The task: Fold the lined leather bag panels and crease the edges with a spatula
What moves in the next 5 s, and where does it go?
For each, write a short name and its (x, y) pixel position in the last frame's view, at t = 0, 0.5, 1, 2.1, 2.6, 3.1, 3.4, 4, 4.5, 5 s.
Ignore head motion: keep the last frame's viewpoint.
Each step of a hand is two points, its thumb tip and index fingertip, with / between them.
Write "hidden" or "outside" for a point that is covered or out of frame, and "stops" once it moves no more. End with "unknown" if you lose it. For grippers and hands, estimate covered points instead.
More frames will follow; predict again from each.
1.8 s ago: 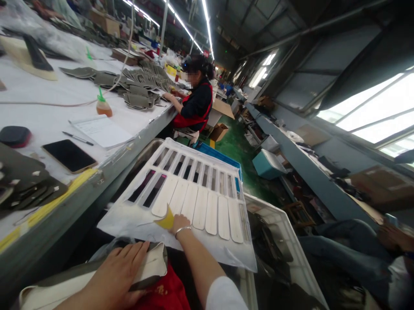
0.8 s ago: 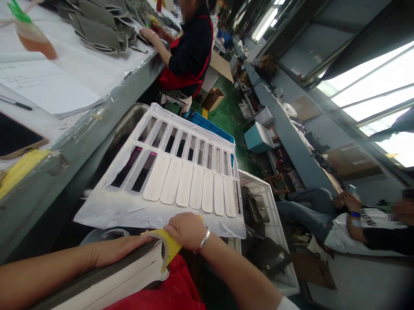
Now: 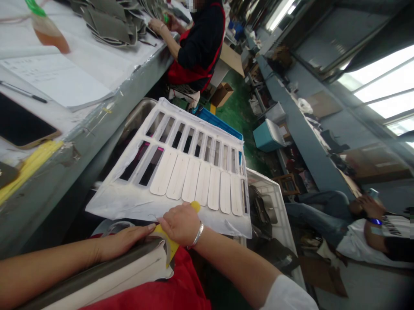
yellow forked spatula: (171, 241) (171, 242) (171, 245) (146, 247) (205, 252) (196, 288) (185, 272) (174, 268) (166, 269) (174, 304)
olive leather bag body with cream lining: (116, 274) (117, 276) (115, 278) (94, 305) outside outside outside outside outside outside
left hand: (157, 225)/(156, 243) (152, 230)/(153, 242) (154, 230)/(156, 241) (127, 258)/(127, 250) (155, 297)/(160, 246) (160, 278)/(158, 237) (161, 271)/(162, 236) (148, 274)/(160, 232) (150, 276)/(156, 234) (137, 293)/(154, 244)
right hand: (158, 220)/(168, 223) (159, 221)/(168, 224) (160, 223)/(168, 227) (120, 242)/(138, 231) (198, 251)/(195, 240) (194, 289)/(182, 275) (185, 284)/(181, 266) (172, 279)/(170, 266) (162, 273)/(168, 257) (170, 307)/(174, 290)

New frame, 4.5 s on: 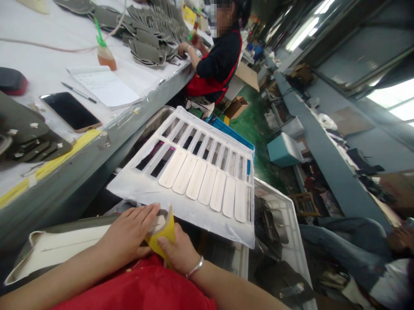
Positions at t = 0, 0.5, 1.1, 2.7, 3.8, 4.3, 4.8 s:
yellow forked spatula: (164, 239) (167, 266) (166, 244) (189, 199) hidden (83, 217) (35, 224)
olive leather bag body with cream lining: (87, 245) (83, 250) (92, 247) (81, 252) (86, 253) (93, 248) (92, 241)
left hand: (150, 241)/(159, 209) (138, 252)/(157, 216) (154, 248)/(160, 212) (150, 253)/(161, 219) (126, 262)/(136, 222) outside/(51, 223) outside/(43, 226)
right hand: (160, 239)/(166, 232) (163, 265)/(168, 257) (159, 243)/(164, 239) (178, 195)/(176, 196) unknown

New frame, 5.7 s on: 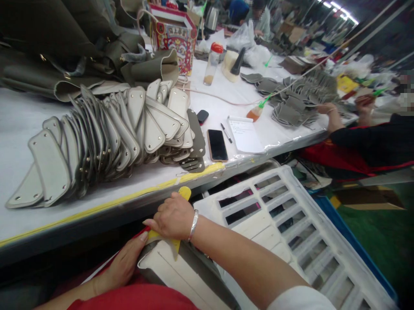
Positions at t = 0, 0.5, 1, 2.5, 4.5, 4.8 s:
yellow forked spatula: (172, 239) (179, 254) outside outside outside outside
olive leather bag body with cream lining: (181, 276) (184, 279) outside outside outside outside
left hand: (143, 256)/(150, 239) (162, 232)/(173, 221) (152, 243)/(167, 243) (142, 237)/(163, 243) (124, 247)/(144, 233) (143, 263)/(160, 240)
right hand: (144, 225)/(159, 222) (168, 225)/(177, 231) (222, 305)/outside (119, 280)/(108, 286) outside outside

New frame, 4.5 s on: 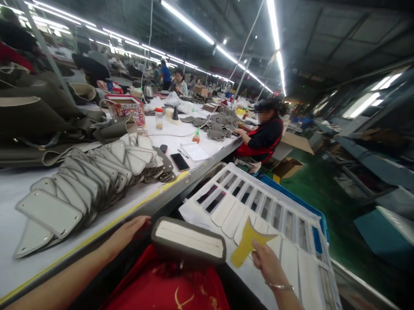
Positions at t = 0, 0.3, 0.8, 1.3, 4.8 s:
yellow forked spatula: (249, 241) (235, 258) (237, 253) (234, 250) (234, 250)
olive leather bag body with cream lining: (189, 241) (190, 241) (191, 242) (177, 239) hidden
left hand: (146, 215)/(152, 217) (159, 221)/(163, 217) (160, 221)/(164, 217) (157, 219)/(163, 217) (162, 217)/(152, 225)
right hand: (248, 239)/(250, 256) (236, 252)/(236, 256) (232, 237)/(236, 235) (163, 217)/(165, 215) unknown

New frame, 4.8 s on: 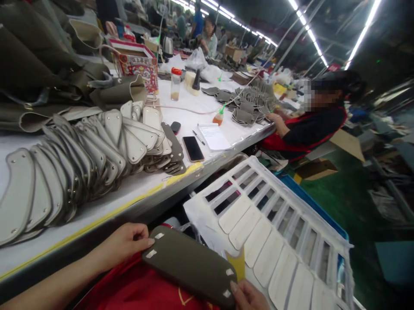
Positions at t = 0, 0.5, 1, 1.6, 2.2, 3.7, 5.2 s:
olive oval leather base panel: (190, 265) (185, 264) (192, 269) (190, 267) (192, 264) (192, 262) (181, 261)
left hand: (156, 239)/(141, 247) (154, 239)/(140, 244) (186, 270)/(192, 261) (222, 305)/(233, 274) (221, 301)/(234, 272) (218, 297)/(234, 289) (153, 239)/(139, 246)

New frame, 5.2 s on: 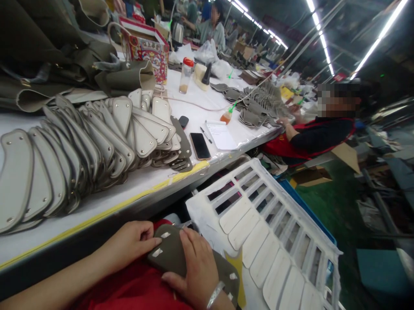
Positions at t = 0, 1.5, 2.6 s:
left hand: (162, 238)/(146, 245) (168, 240)/(176, 223) (187, 293)/(204, 251)
right hand: (164, 278)/(181, 232) (166, 277)/(184, 234) (231, 295)/(232, 278)

